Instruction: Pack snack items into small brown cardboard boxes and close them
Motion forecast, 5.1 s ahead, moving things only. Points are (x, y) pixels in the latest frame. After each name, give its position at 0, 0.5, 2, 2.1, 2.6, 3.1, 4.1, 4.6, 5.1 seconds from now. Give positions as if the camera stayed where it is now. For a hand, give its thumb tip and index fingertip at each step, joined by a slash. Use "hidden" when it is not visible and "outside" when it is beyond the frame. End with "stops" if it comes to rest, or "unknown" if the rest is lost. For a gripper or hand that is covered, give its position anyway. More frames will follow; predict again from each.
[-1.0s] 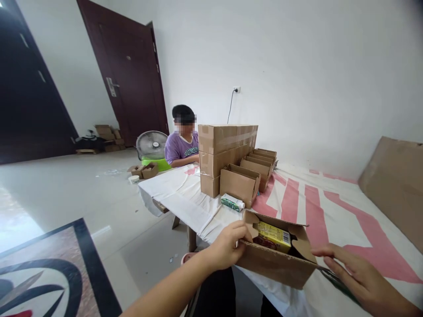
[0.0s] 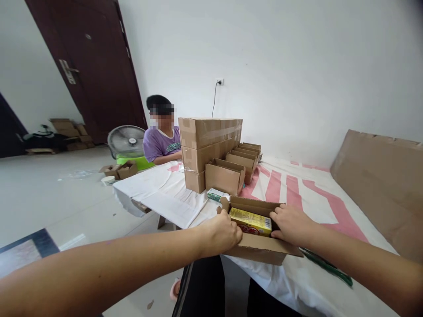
small brown cardboard box: (258, 240) (257, 239) (240, 210) (240, 210) (240, 210) (240, 209) (219, 194) (220, 193) (226, 187)
yellow snack box: (251, 222) (247, 222) (245, 157) (246, 157) (282, 162) (264, 232) (234, 224) stops
left hand: (230, 237)/(233, 235) (232, 237)/(232, 237) (241, 161)/(239, 158) (241, 161)/(239, 158) (229, 152)/(227, 148) (222, 226)/(213, 201) (211, 218)/(209, 201) (214, 215)/(211, 197) (221, 204)/(219, 187)
right hand: (272, 233)/(275, 222) (266, 232)/(262, 219) (250, 164)/(253, 160) (249, 165)/(252, 161) (283, 171)/(282, 166) (280, 240)/(269, 233) (245, 234)/(241, 222) stops

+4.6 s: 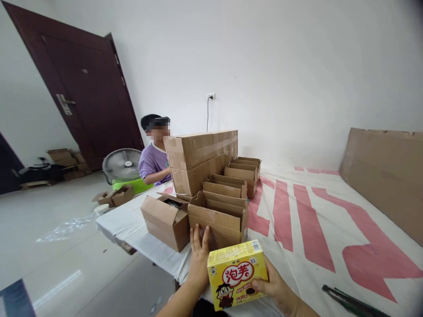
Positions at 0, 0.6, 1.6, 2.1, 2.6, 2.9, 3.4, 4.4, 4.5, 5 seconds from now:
small brown cardboard box: (218, 221) (225, 211) (230, 199) (228, 194) stops
yellow snack box: (238, 276) (237, 273) (238, 278) (229, 217) (225, 216) stops
small brown cardboard box: (166, 221) (166, 221) (166, 221) (166, 221) (168, 224) (170, 225) (185, 253) (261, 284) (262, 281) (251, 280)
green utility knife: (354, 302) (354, 302) (354, 302) (354, 302) (354, 302) (354, 302) (354, 302) (354, 302) (354, 302) (338, 268)
left hand: (214, 250)/(208, 227) (222, 232)/(218, 211) (222, 221)/(222, 203) (180, 235)/(186, 228) (167, 196)/(170, 197) (171, 201)/(169, 198) (194, 221)/(193, 213) (237, 249)/(245, 238) stops
right hand: (256, 285)/(251, 262) (254, 282)/(250, 263) (250, 287)/(250, 264) (233, 225)/(240, 222) (235, 223)/(240, 224) (222, 227)/(225, 230) (196, 273)/(201, 240) (299, 303)/(286, 275) (316, 298)/(301, 274) (343, 273)/(333, 259)

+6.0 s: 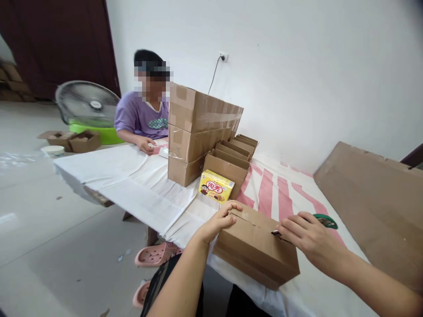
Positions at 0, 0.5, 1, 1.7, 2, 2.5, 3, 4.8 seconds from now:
green utility knife: (316, 222) (308, 281) (321, 291) stops
left hand: (236, 220)/(241, 210) (237, 220)/(240, 210) (237, 220)/(240, 209) (238, 219)/(240, 207) (238, 220)/(240, 206) (237, 218)/(241, 200) (238, 219)/(240, 204) (236, 213)/(236, 200)
right hand: (292, 232)/(278, 232) (319, 289)/(300, 273) (268, 213)/(260, 213) (248, 217)/(237, 217) (249, 217)/(240, 218) (257, 219)/(239, 210) (246, 216)/(246, 220) (299, 316)/(293, 309)

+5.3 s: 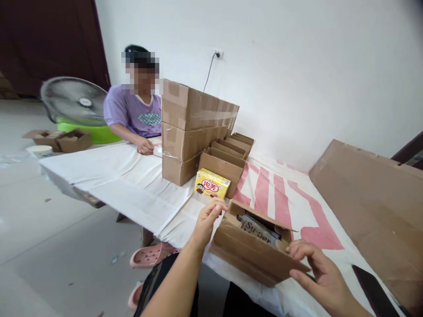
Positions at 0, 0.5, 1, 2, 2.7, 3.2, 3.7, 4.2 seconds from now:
small brown cardboard box: (254, 246) (250, 243) (255, 243) (263, 241) (263, 241) (266, 241) (263, 246) (237, 232)
white Super Meal snack packet: (258, 231) (258, 231) (258, 231) (258, 231) (258, 231) (258, 231) (250, 234) (266, 191)
left hand: (220, 205)/(227, 211) (208, 199)/(221, 202) (223, 208)/(224, 207) outside/(272, 313) (224, 200)/(226, 199) (238, 251)/(236, 237) (232, 248)/(233, 244) (214, 227)/(214, 229)
right hand: (293, 268)/(297, 265) (290, 296)/(286, 270) (296, 298)/(280, 262) (269, 306)/(268, 304) unknown

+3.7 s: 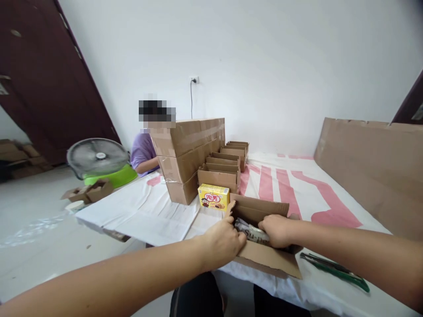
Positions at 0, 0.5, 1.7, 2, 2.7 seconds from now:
small brown cardboard box: (263, 240) (238, 233) (220, 219) stops
white Super Meal snack packet: (252, 232) (248, 190) (239, 157) (246, 157) (295, 236)
left hand: (234, 247)/(236, 244) (215, 233)/(215, 235) (235, 161)/(230, 155) (241, 161)/(236, 154) (191, 215)/(190, 209)
right hand: (275, 245)/(266, 238) (269, 192)/(266, 187) (242, 165)/(245, 158) (249, 164)/(250, 158) (306, 245)/(296, 234)

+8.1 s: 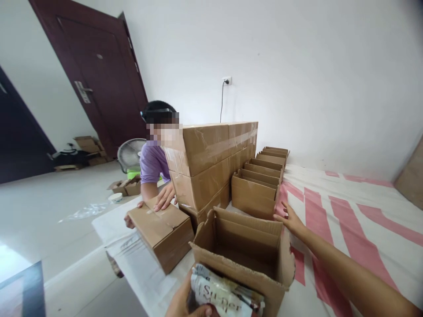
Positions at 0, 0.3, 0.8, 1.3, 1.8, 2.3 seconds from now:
small brown cardboard box: (255, 195) (255, 186) stops
small brown cardboard box: (243, 254) (245, 222) (247, 226) (247, 226) (247, 226) (248, 222)
white Super Meal snack packet: (226, 295) (238, 260) (236, 266) stops
small brown cardboard box: (162, 233) (162, 233) (162, 233) (165, 238) (169, 253) (164, 287)
left hand: (210, 298)/(206, 270) (222, 262)/(210, 237) (170, 223)/(171, 216) (169, 210)/(158, 196) (171, 220)/(168, 210) (164, 247)/(168, 227)
right hand: (274, 214)/(280, 200) (285, 220)/(287, 211) outside (263, 274)/(245, 254) (257, 271)/(254, 242) (273, 238)/(275, 216)

